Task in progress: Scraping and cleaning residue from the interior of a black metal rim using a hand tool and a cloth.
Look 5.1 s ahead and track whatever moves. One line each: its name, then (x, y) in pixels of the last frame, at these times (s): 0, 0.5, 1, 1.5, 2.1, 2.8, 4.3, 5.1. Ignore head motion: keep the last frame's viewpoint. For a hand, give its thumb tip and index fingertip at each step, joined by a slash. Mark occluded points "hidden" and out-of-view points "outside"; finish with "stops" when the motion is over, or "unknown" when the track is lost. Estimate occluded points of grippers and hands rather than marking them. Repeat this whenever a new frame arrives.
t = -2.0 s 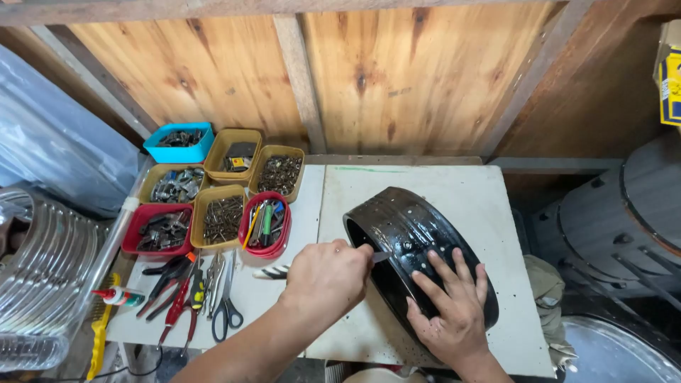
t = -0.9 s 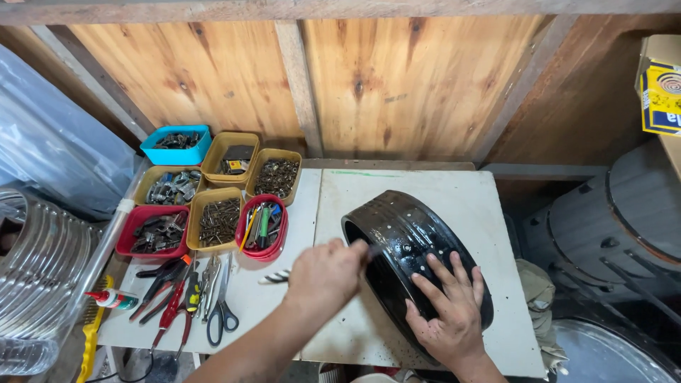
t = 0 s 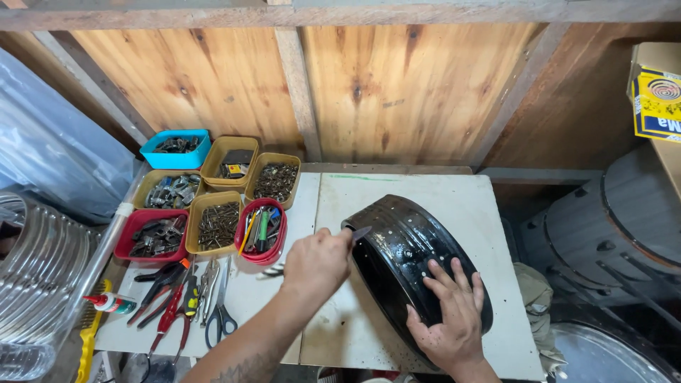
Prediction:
knife with striped handle: (314, 253) (326, 265) (329, 260) (332, 258) (332, 247) (355, 270) (365, 250) (369, 242)
left hand: (344, 242)/(342, 249) (370, 254)/(363, 260) (373, 246)/(362, 257) (371, 246)/(363, 256) (367, 236)/(360, 243) (372, 280)/(390, 270) (387, 250)/(398, 241) (392, 237)/(397, 219)
right hand: (411, 307)/(423, 281) (414, 312)/(428, 287) (424, 327)/(440, 301) (426, 330)/(444, 307) (427, 331)/(446, 308) (430, 334)/(447, 312) (401, 307)/(421, 284) (402, 309)/(421, 289)

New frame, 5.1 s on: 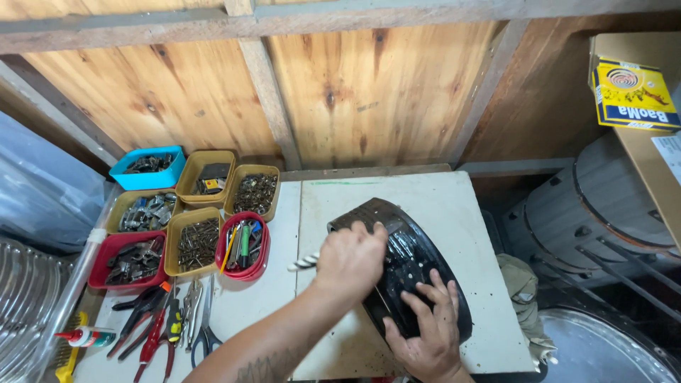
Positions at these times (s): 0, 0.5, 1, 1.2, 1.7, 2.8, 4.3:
black metal rim: (402, 272) (399, 277) (392, 270) (391, 265) (392, 265) (382, 262) (385, 266)
knife with striped handle: (349, 252) (343, 285) (327, 304) (302, 279) (305, 280) (332, 269) (351, 268)
left hand: (372, 246)/(376, 227) (359, 291)/(380, 262) (358, 303)/(365, 282) (338, 269)/(341, 252) (339, 277)/(344, 263) (348, 273)/(364, 252) (367, 274)/(387, 249)
right hand: (387, 318)/(404, 297) (460, 313)/(451, 299) (441, 298)/(447, 321) (435, 290)/(451, 315) (437, 291)/(454, 315) (420, 267)/(443, 295) (442, 281)/(446, 304)

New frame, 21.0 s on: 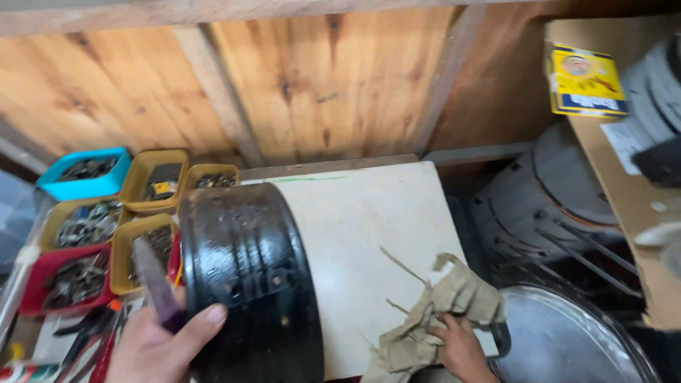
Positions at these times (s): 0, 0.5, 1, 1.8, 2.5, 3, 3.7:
black metal rim: (251, 285) (345, 285) (378, 266) (358, 282) (357, 280) (348, 294) (351, 285)
knife with striped handle: (170, 314) (313, 252) (361, 251) (310, 300) (251, 278) (291, 262) (304, 266)
beige cloth rag: (436, 317) (480, 333) (524, 349) (490, 302) stops
left hand: (218, 311)/(217, 323) (341, 249)/(333, 260) (387, 255)/(384, 260) (340, 272)/(333, 283) (280, 260)/(277, 254) (311, 256)/(313, 231) (325, 267)/(332, 239)

